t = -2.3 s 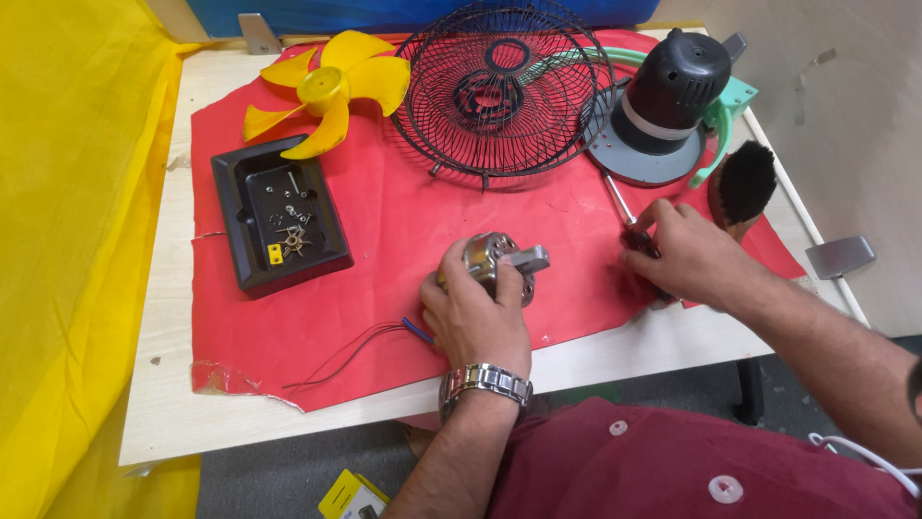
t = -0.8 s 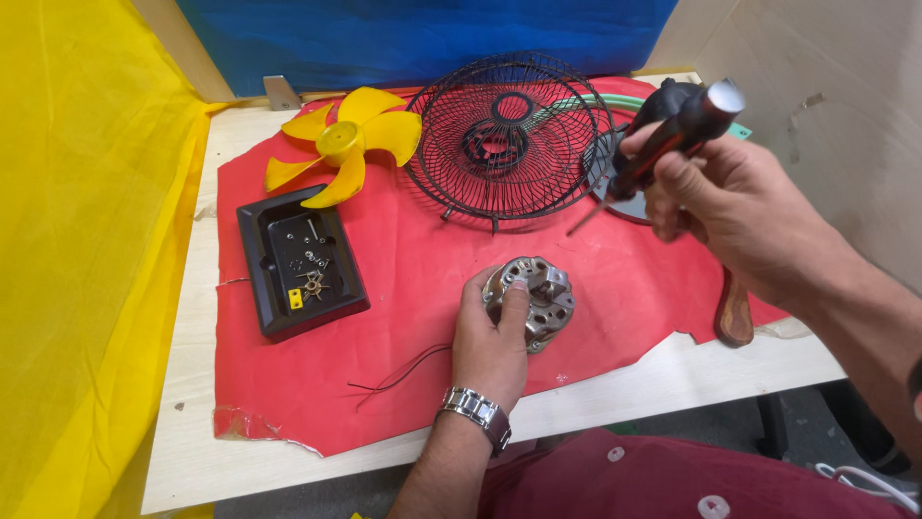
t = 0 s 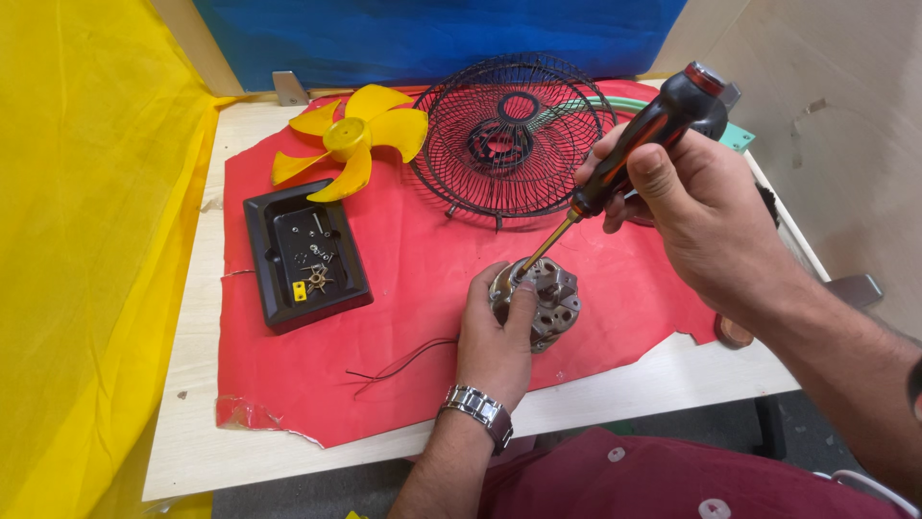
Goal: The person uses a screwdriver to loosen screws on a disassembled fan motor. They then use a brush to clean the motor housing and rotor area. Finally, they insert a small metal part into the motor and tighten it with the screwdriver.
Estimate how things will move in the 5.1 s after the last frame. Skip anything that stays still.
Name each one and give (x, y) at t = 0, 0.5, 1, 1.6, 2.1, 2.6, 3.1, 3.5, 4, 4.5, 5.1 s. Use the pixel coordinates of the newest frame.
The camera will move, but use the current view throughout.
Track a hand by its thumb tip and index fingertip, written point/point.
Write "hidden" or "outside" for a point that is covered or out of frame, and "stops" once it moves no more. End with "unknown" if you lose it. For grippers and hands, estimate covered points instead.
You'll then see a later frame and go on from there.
metal fan motor: (536, 301) (537, 300) (539, 300) (543, 298) (564, 294) (535, 289) (539, 294) (536, 294) (536, 295) (535, 292) (535, 287)
black and red screwdriver: (627, 159) (633, 162) (640, 159) (634, 159) (703, 195) (665, 256) (662, 225) stops
left hand: (526, 285)/(507, 266) (528, 284)/(509, 266) (531, 283)/(512, 266) (537, 282)/(513, 262) (569, 284)/(549, 254) (539, 275)/(527, 247) (543, 278)/(530, 249) (543, 283)/(530, 253) (542, 281)/(538, 263) stops
right hand: (637, 147)/(599, 157) (644, 149)/(607, 160) (656, 149)/(615, 157) (626, 166)/(635, 94) (756, 176)/(798, 99) (728, 276)/(716, 249) (734, 226)/(711, 190) (727, 202)/(706, 176) (716, 200)/(701, 175) (735, 218)/(712, 183) (725, 205)/(706, 184)

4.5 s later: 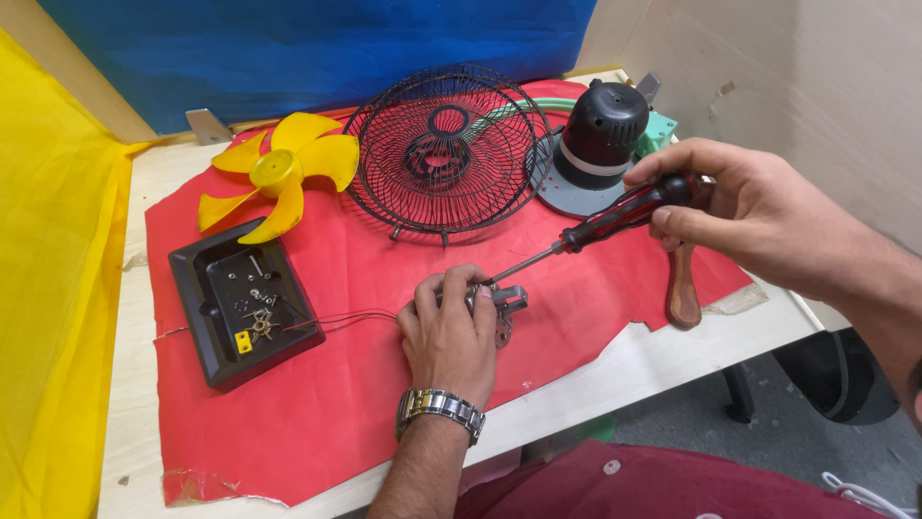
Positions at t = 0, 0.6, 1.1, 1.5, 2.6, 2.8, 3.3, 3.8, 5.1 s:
right hand: (659, 218)/(635, 185) (650, 204)/(630, 185) (653, 197)/(643, 192) (651, 203)/(636, 190) (643, 200)/(644, 183) (642, 212)/(613, 179) (647, 221)/(614, 184) (643, 227)/(612, 190) (628, 215)/(613, 190)

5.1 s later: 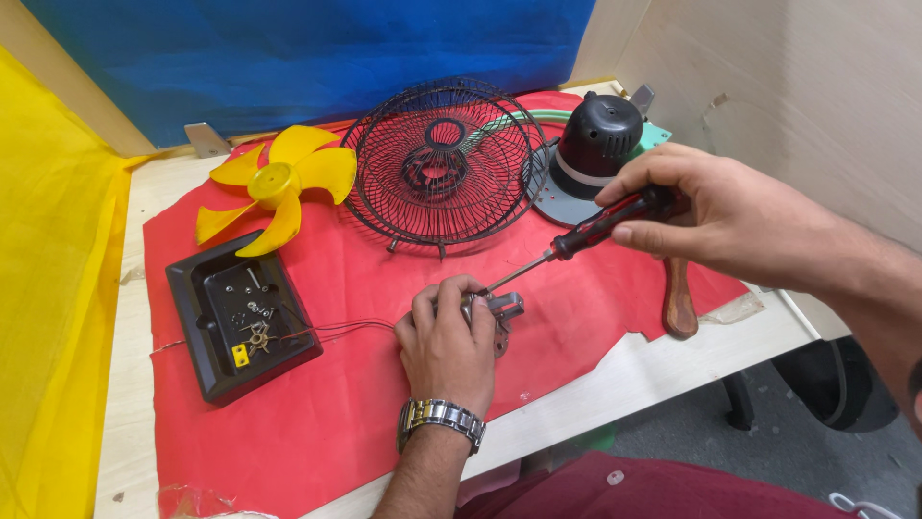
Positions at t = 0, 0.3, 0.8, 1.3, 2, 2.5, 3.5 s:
right hand: (622, 228)/(606, 203) (632, 214)/(617, 206) (636, 219)/(611, 195) (636, 240)/(613, 202) (631, 224)/(609, 199) (633, 240)/(602, 199) (620, 214)/(614, 208)

